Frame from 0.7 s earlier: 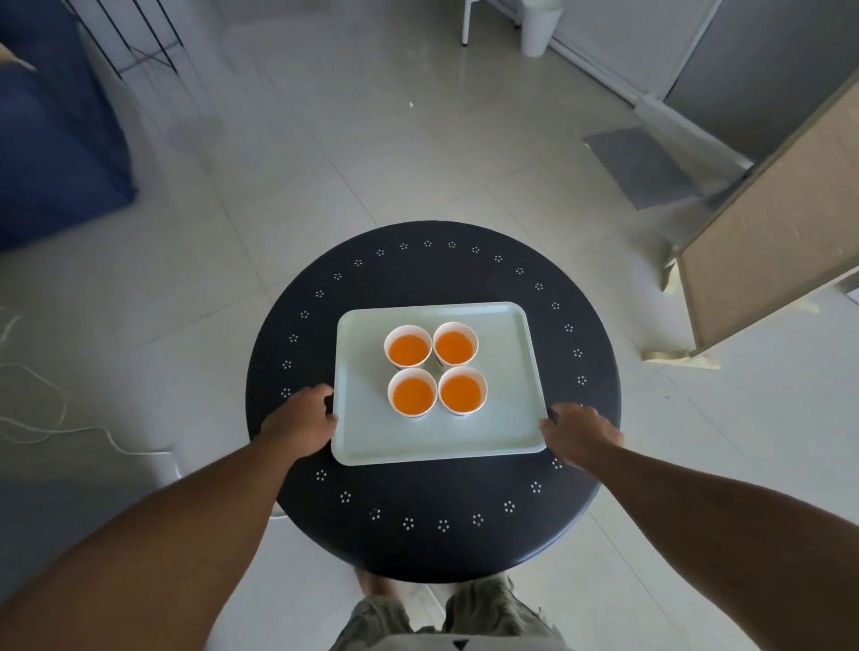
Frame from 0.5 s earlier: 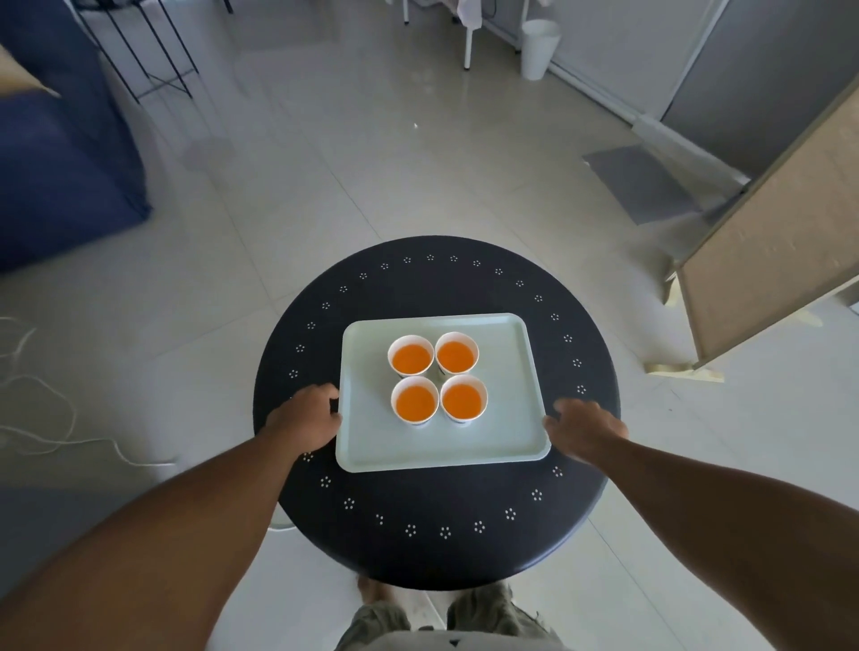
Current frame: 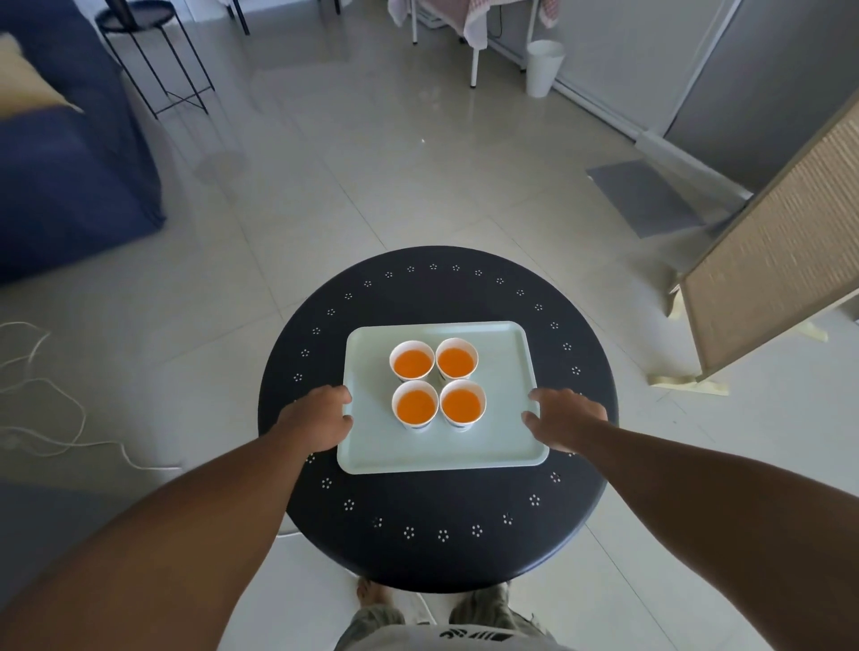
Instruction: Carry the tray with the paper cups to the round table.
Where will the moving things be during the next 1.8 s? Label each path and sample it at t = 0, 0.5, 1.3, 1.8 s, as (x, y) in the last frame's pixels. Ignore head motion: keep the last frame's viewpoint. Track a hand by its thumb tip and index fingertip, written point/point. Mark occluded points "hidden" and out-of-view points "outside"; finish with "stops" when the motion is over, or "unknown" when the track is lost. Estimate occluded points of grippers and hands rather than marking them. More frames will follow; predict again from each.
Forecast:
left hand: (349, 412)/(347, 392) (334, 435)/(339, 412) (327, 437)/(340, 417) (361, 410)/(358, 388)
right hand: (525, 408)/(532, 393) (548, 428)/(552, 409) (542, 458)/(537, 440) (520, 426)/(521, 395)

